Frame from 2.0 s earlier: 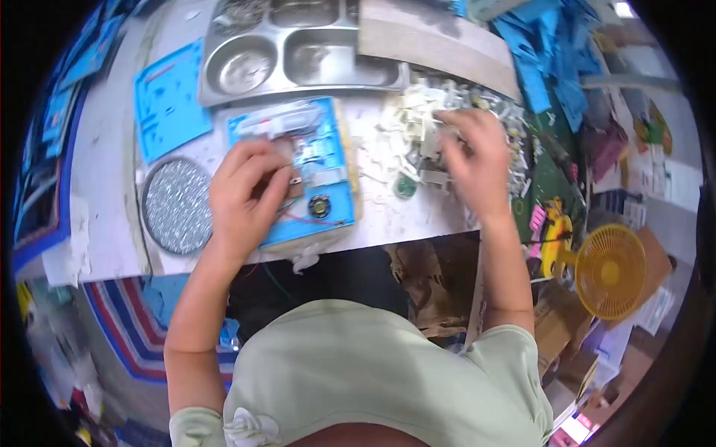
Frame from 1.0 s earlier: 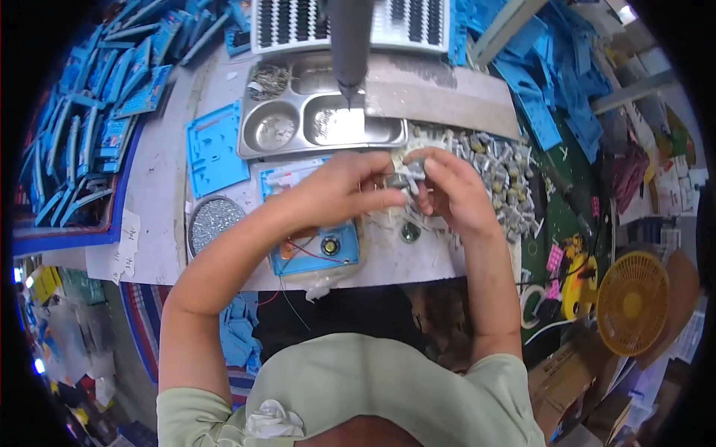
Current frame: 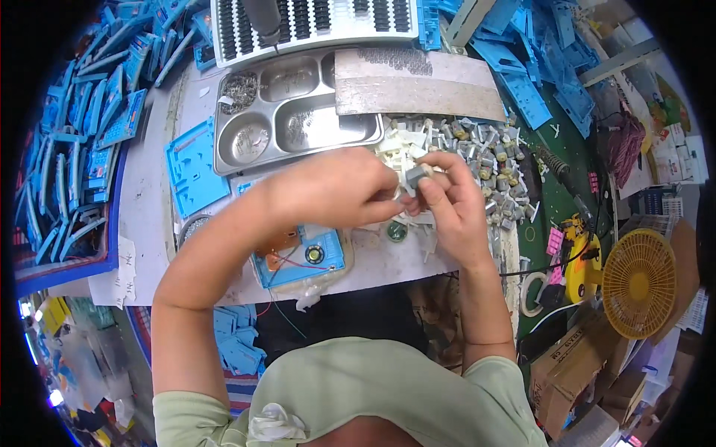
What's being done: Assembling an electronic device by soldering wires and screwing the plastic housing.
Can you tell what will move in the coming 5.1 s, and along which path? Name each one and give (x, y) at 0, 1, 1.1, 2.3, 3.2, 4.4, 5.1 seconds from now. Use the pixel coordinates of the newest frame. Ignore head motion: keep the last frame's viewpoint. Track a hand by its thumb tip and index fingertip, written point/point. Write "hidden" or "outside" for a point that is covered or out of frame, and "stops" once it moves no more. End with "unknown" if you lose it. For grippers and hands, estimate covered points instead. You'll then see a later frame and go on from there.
small silver motor with white bracket: (416, 175) (456, 184) (458, 187) (367, 273) (335, 288) (368, 192) (321, 199)
left hand: (392, 209)/(371, 201) (398, 59)/(400, 54) (399, 58)/(400, 53) (337, 287)/(335, 275) (323, 292)/(316, 285) (315, 194)/(312, 171) (299, 242)/(298, 229)
right hand: (425, 181)/(420, 162) (442, 199)/(445, 175) (445, 198)/(450, 175) (369, 291)/(358, 259) (343, 296)/(335, 282) (373, 201)/(371, 181) (328, 206)/(328, 190)

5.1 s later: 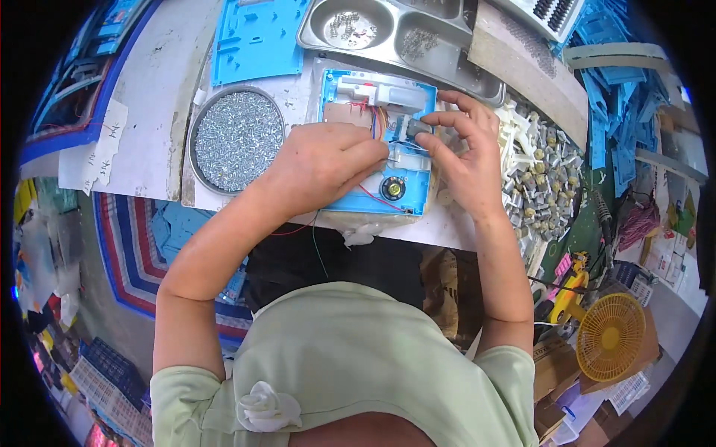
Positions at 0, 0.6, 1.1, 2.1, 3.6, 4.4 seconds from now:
black soldering iron: (600, 212) (600, 212) (600, 212) (600, 212) (600, 212) (606, 227)
thin blue wire: hidden hidden hidden (392, 108) (429, 128) (426, 131)
left hand: (373, 166)/(385, 151) (380, 164)/(382, 152) (372, 155)/(375, 137) (355, 138)/(366, 107) (411, 127)/(420, 119) (409, 135)/(411, 125)
right hand: (420, 140)/(427, 124) (426, 144)/(430, 125) (432, 135)/(429, 111) (412, 124)/(413, 111) (441, 137)/(449, 133) (614, 244)/(608, 234)

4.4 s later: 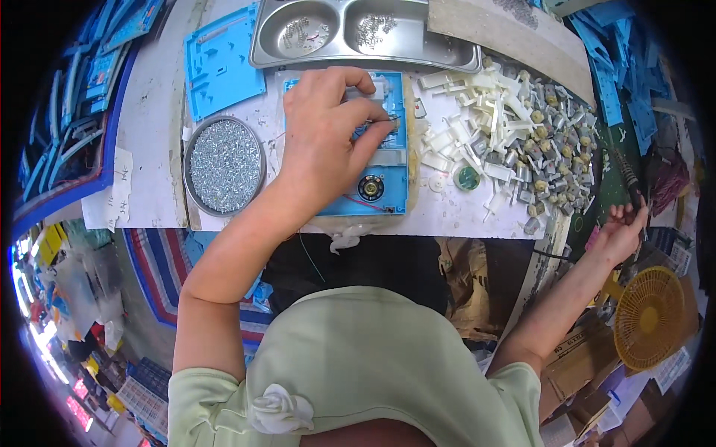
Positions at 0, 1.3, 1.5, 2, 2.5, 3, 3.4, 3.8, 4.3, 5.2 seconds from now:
black soldering iron: (633, 190) (501, 150) (482, 173) (468, 171) (460, 174) (460, 182) (464, 182) (467, 181) (472, 178) (474, 180)
right hand: (645, 208)/(637, 198) (490, 157)/(498, 130) (483, 183)/(489, 155) (465, 187)/(471, 159) (458, 193)/(460, 167) (461, 199)/(453, 177) (463, 197)/(453, 177) (466, 196)/(455, 178) (472, 195)/(462, 172) (474, 196)/(467, 172)

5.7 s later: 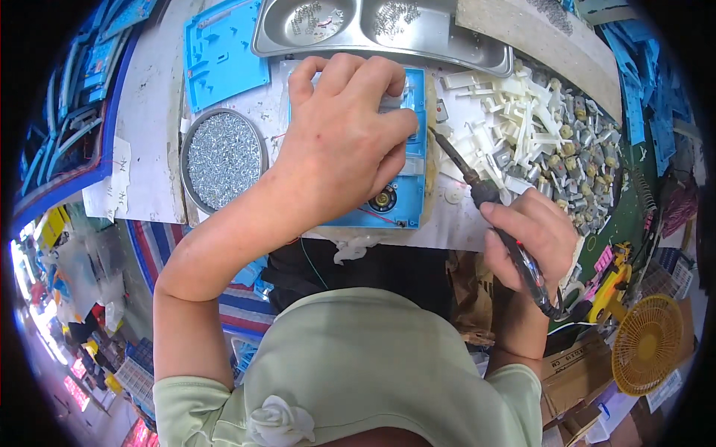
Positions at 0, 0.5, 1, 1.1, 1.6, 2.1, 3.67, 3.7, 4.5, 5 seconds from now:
black soldering iron: (496, 212) (485, 217) (488, 212) (491, 213) (492, 215) (487, 214) (506, 214) (506, 214) (516, 208) (516, 210)
left hand: (390, 142)/(397, 135) (390, 144)/(398, 133) (389, 143)/(399, 131) (388, 142)/(398, 130) (389, 143)/(399, 134) (388, 141)/(397, 132) (388, 140)/(394, 133) (389, 139)/(394, 132) (313, 142)/(308, 129) (392, 141)/(402, 130)
right hand: (490, 225)/(486, 206) (481, 226)/(475, 211) (484, 225)/(480, 207) (485, 225)/(481, 206) (486, 227)/(482, 207) (484, 225)/(479, 204) (504, 233)/(503, 210) (504, 234)/(503, 210) (510, 225)/(515, 196) (508, 223)/(513, 196)

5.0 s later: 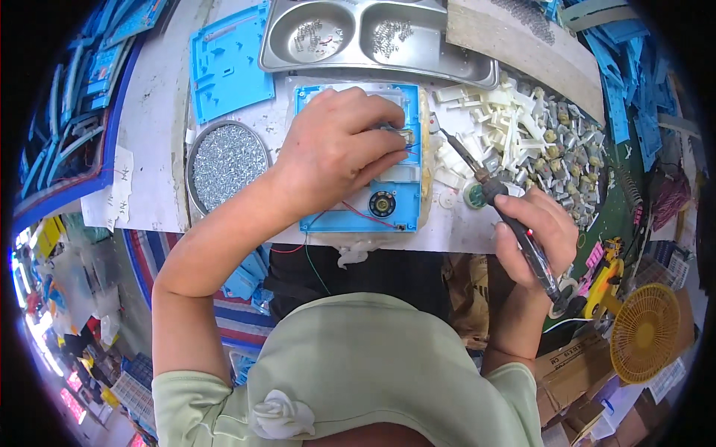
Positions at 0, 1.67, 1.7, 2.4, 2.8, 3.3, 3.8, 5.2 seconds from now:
black soldering iron: (506, 209) (447, 182) (446, 182) (453, 173) (457, 179) (458, 178) (446, 174) (454, 182)
left hand: (390, 151)/(400, 140) (349, 126)/(339, 125) (350, 126)/(339, 125) (350, 124)/(340, 123) (349, 125)/(339, 124) (351, 122)/(340, 120) stops
right hand: (499, 222)/(502, 196) (444, 199)/(437, 171) (444, 199)/(437, 170) (451, 189)/(449, 158) (456, 196)/(457, 163) (455, 195)/(455, 163) (444, 189)/(440, 161) (451, 197)/(447, 171)

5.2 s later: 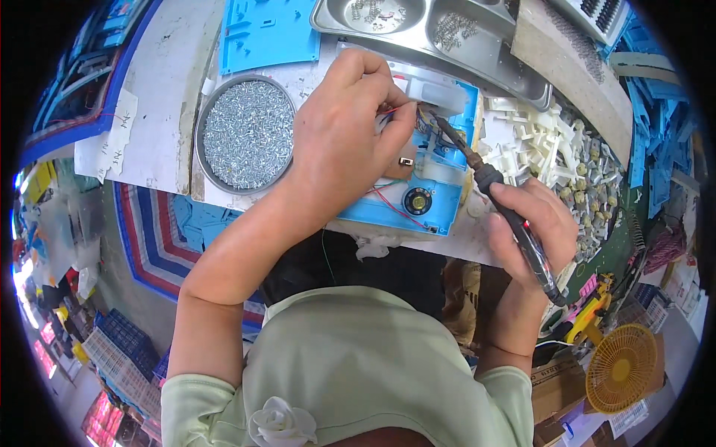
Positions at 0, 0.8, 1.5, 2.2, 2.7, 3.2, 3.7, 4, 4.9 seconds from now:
black soldering iron: (500, 197) (541, 218) (547, 225) (502, 256) (496, 254) (489, 262) (493, 260) (518, 262) (506, 261)
thin red wire: (401, 108) (388, 101) stops
thin dark green wire: hidden hidden (435, 162) (426, 180) (418, 187) (419, 186) (417, 186) (415, 185) (420, 189)
left hand: (403, 108)/(395, 103) (418, 143)/(421, 123) (418, 162)/(427, 155) (406, 176)/(416, 168) (406, 177)/(414, 168) (408, 177)/(412, 168) (406, 178)/(412, 168) (406, 179)/(415, 169) (407, 181)/(414, 176)
right hand: (491, 210)/(499, 185) (529, 232)/(549, 208) (536, 239)/(554, 214) (492, 267)/(500, 241) (488, 266)/(491, 243) (480, 269)/(479, 259) (485, 269)/(485, 251) (506, 276)/(515, 251) (495, 272)/(499, 252)

